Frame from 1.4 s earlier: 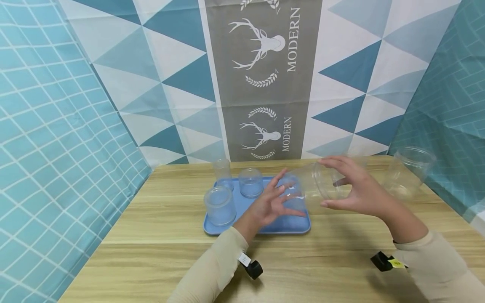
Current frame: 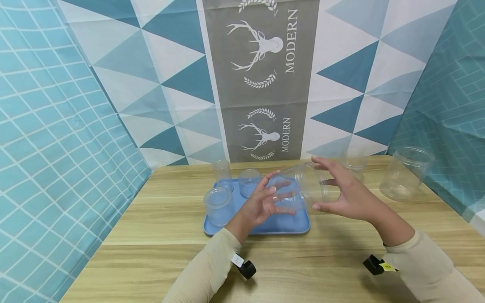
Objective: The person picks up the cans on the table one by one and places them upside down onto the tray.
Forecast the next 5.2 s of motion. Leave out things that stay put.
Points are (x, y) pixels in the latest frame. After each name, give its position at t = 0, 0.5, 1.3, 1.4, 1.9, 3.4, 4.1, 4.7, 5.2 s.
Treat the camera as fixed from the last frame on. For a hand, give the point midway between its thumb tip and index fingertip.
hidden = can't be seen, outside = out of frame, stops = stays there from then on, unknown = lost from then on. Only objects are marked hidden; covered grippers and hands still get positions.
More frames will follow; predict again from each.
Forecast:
wide clear plastic jar: (301, 187) (295, 185) (280, 179) (280, 179) (265, 177) (257, 188) (259, 205) (256, 207) (254, 208)
left hand: (276, 180) (270, 178) (258, 166) (255, 165) (246, 160) (256, 176) (265, 194) (262, 200) (261, 202)
right hand: (310, 183) (325, 170) (311, 197) (310, 202) (304, 210) stops

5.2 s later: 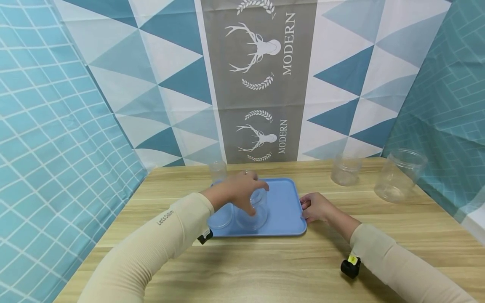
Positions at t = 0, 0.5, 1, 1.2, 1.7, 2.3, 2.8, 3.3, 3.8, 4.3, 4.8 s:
left hand: (258, 204) (263, 203) (276, 195) (277, 192) (284, 191) (292, 189) (303, 191) (308, 187) (310, 187) (311, 185) (313, 181)
right hand: (298, 213) (298, 212) (300, 214) (300, 212) (306, 200) (322, 190) (328, 184) (337, 178) (344, 173) (347, 170) (344, 163)

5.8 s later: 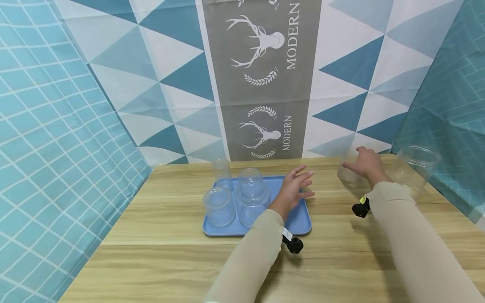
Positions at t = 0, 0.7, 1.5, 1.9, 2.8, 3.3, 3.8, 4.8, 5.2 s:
frosted plastic jar: (351, 166) (351, 168) (348, 172) (347, 174) (344, 176) (338, 179) (333, 181) (325, 183) (325, 183)
left hand: (308, 169) (308, 170) (311, 173) (315, 177) (320, 181) (312, 177) (306, 174) stops
right hand: (349, 157) (345, 158) (342, 162) (343, 164) (350, 164) (348, 164) (342, 166) (335, 172) (340, 169)

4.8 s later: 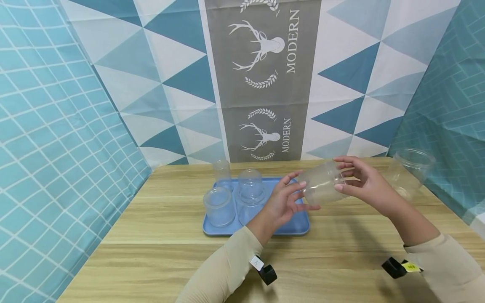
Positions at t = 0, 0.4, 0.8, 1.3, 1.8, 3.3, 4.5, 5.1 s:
frosted plastic jar: (323, 183) (323, 182) (320, 177) (314, 166) (308, 158) (283, 150) (279, 173) (282, 181)
left hand: (303, 178) (302, 176) (297, 169) (292, 156) (291, 142) (276, 134) (279, 161) (283, 172)
right hand: (333, 173) (338, 169) (340, 169) (327, 180) (309, 202) (302, 214) stops

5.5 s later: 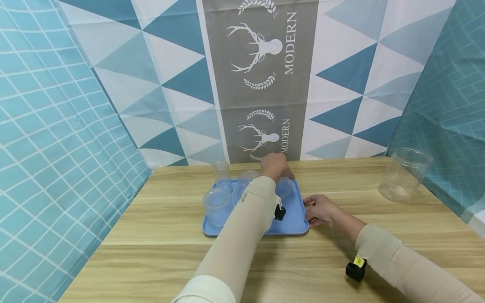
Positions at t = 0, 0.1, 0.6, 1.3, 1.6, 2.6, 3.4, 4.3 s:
left hand: (285, 173) (285, 173) (288, 173) (303, 174) (307, 179) (322, 183) (331, 183) (330, 188)
right hand: (301, 214) (301, 214) (302, 214) (308, 212) (316, 203) (348, 188) (371, 175) (384, 168)

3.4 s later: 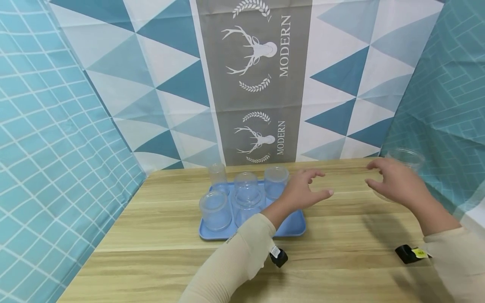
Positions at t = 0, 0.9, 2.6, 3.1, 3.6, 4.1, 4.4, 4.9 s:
tall clear plastic jar: (398, 175) (398, 175) (396, 174) (395, 176) (395, 179) (388, 179) (385, 181) (378, 183)
left hand: (327, 184) (326, 188) (335, 186) (331, 181) (327, 175) (321, 170) stops
right hand: (366, 176) (378, 168) (391, 151) unknown

